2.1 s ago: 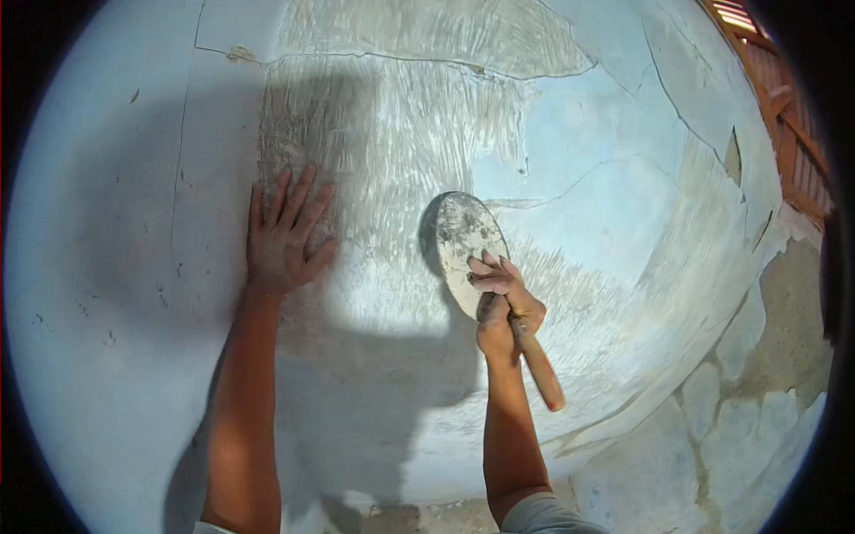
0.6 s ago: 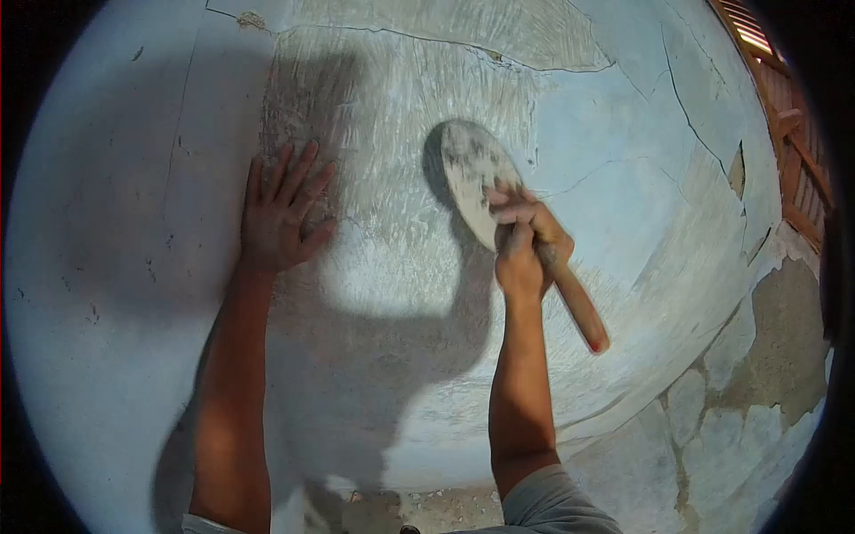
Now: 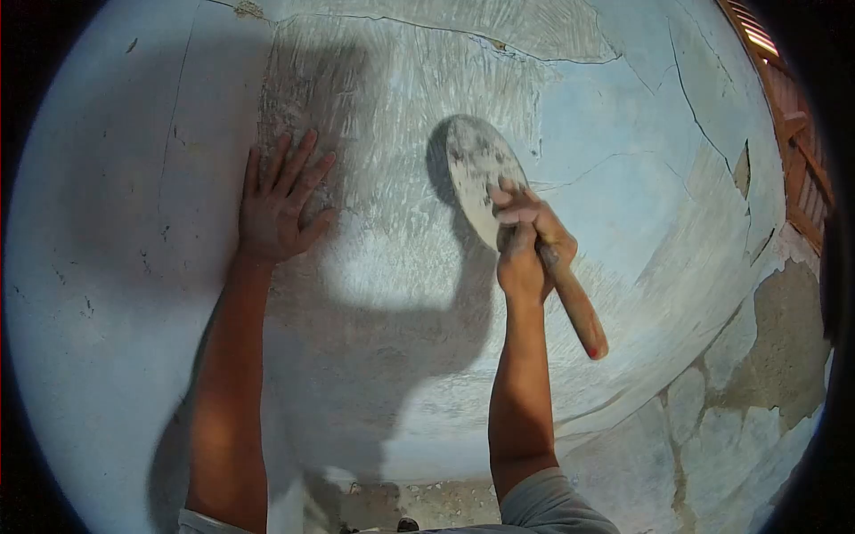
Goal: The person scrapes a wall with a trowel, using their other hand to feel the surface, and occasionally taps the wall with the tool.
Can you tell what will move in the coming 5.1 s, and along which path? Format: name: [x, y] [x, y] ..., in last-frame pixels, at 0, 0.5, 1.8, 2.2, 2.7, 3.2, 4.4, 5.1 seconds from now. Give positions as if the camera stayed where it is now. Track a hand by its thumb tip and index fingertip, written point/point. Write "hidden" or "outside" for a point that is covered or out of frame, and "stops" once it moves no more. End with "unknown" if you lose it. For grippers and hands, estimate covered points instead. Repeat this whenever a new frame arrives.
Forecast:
oval steel trowel with wooden handle: [492, 194] [494, 213] [495, 182] [497, 160] [499, 196] [495, 230] [505, 186] [497, 235]
right hand: [524, 202]/[501, 218] [523, 224]/[502, 238] [536, 198]/[515, 206] [532, 171]/[512, 178] [530, 213]/[512, 222] [526, 245]/[506, 254] [524, 214]/[511, 217] [514, 262]/[502, 261]

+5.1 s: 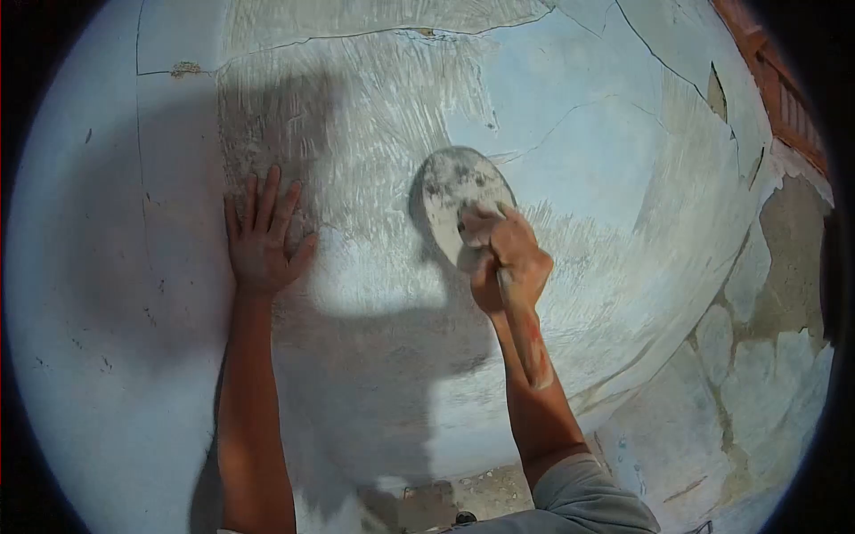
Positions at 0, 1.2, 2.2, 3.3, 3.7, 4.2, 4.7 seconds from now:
oval steel trowel with wooden handle: [468, 215] [449, 212] [469, 478] [493, 452] [515, 379] [487, 222] [475, 215]
left hand: [310, 231]/[295, 182] [308, 234]/[295, 186] [485, 513]/[458, 472] [497, 474]/[504, 452] [462, 378]/[472, 346] [306, 213]/[293, 165] [304, 218]/[296, 170]
right hand: [491, 238]/[478, 240] [472, 230]/[455, 236] [470, 492]/[462, 483] [499, 486]/[488, 464] [553, 377]/[503, 372] [522, 240]/[476, 217] [513, 223]/[474, 218]

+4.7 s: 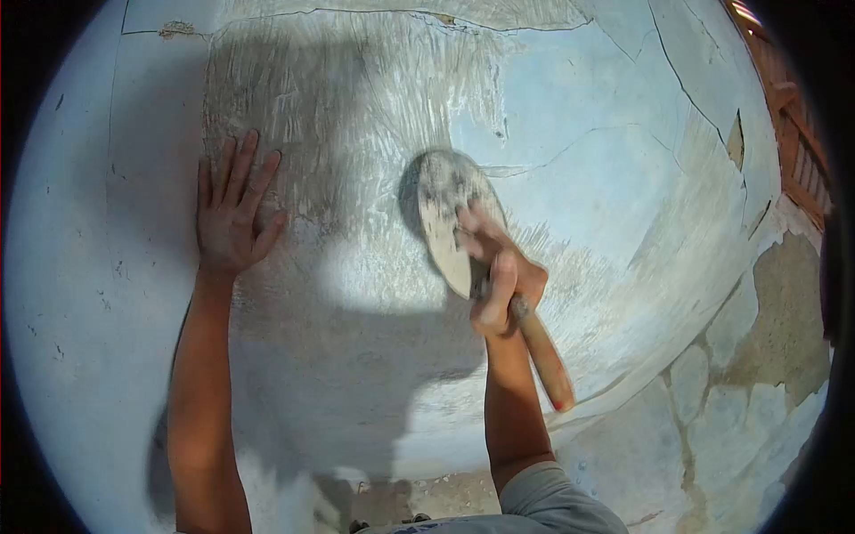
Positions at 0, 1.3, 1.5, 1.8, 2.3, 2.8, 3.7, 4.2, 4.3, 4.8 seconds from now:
oval steel trowel with wooden handle: [466, 232] [468, 254] [469, 187] [463, 194] [461, 173] [459, 205] [466, 245] [473, 247] [474, 193] [475, 183]
right hand: [508, 250]/[464, 234] [507, 256]/[471, 246] [513, 184]/[476, 177] [510, 191]/[469, 189] [510, 179]/[472, 178] [501, 213]/[466, 214] [510, 255]/[476, 233] [514, 257]/[477, 245] [526, 199]/[482, 193] [527, 186]/[489, 174]

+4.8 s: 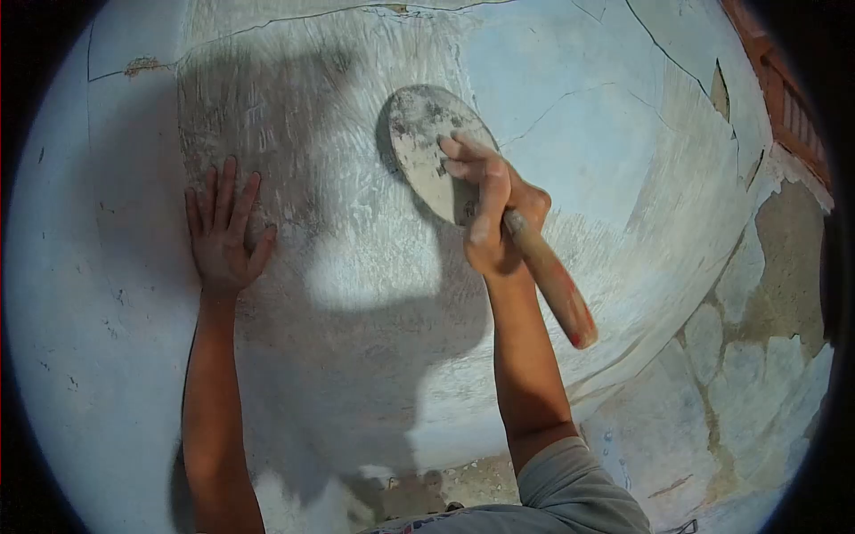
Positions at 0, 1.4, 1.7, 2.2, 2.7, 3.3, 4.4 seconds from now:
oval steel trowel with wooden handle: [446, 163] [454, 233] [449, 178] [452, 220] [461, 226] [457, 171] [486, 186]
right hand: [498, 158]/[461, 152] [497, 240]/[462, 228] [500, 174]/[462, 181] [491, 225]/[461, 223] [502, 227]/[471, 222] [510, 172]/[469, 176] [540, 198]/[497, 199]

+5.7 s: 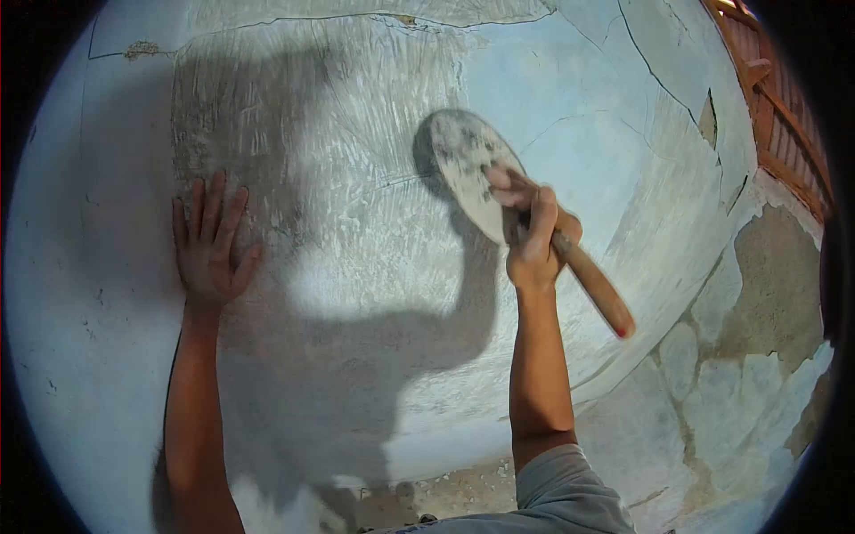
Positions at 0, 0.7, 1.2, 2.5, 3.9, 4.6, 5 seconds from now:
oval steel trowel with wooden handle: [485, 184] [479, 357] [461, 490] [451, 483] [484, 243] [477, 209] [476, 230]
left hand: [252, 237]/[241, 188] [249, 236]/[241, 187] [331, 213]/[331, 154] [439, 179]/[453, 145] [238, 139]/[245, 90] stops
right hand: [545, 184]/[499, 198] [517, 369]/[483, 365] [463, 482]/[448, 487] [459, 472]/[437, 479] [534, 261]/[492, 250] [534, 218]/[488, 218] [530, 242]/[486, 240]

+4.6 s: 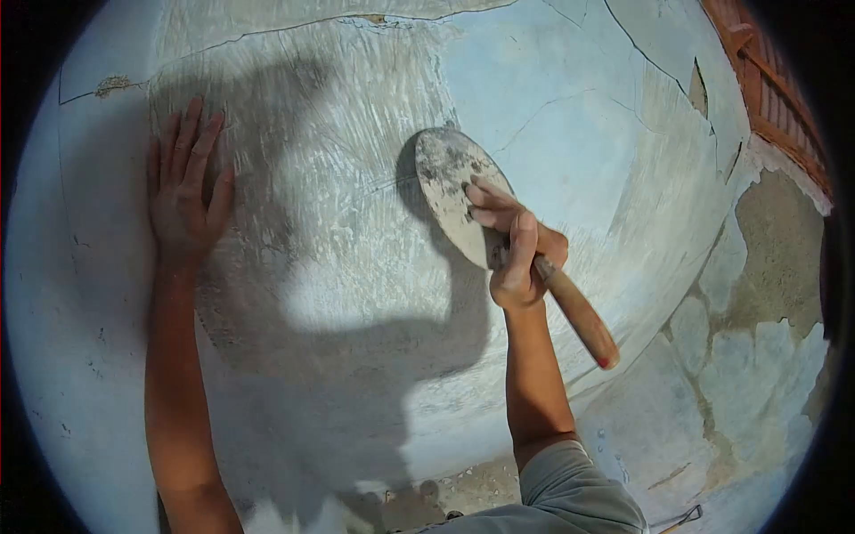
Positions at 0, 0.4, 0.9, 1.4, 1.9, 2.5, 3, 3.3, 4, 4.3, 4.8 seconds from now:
oval steel trowel with wooden handle: [469, 206] [471, 228] [468, 234] [456, 188] [454, 210] [449, 212] [450, 203] [447, 192] [474, 201] [484, 219] [481, 193]
right hand: [529, 210]/[482, 213] [527, 235]/[482, 236] [521, 234]/[479, 236] [514, 194]/[470, 200] [506, 210]/[466, 220] [505, 215]/[463, 218] [510, 198]/[464, 217] [513, 189]/[464, 204] [535, 203]/[487, 212] [544, 223]/[497, 231] [541, 193]/[496, 205]

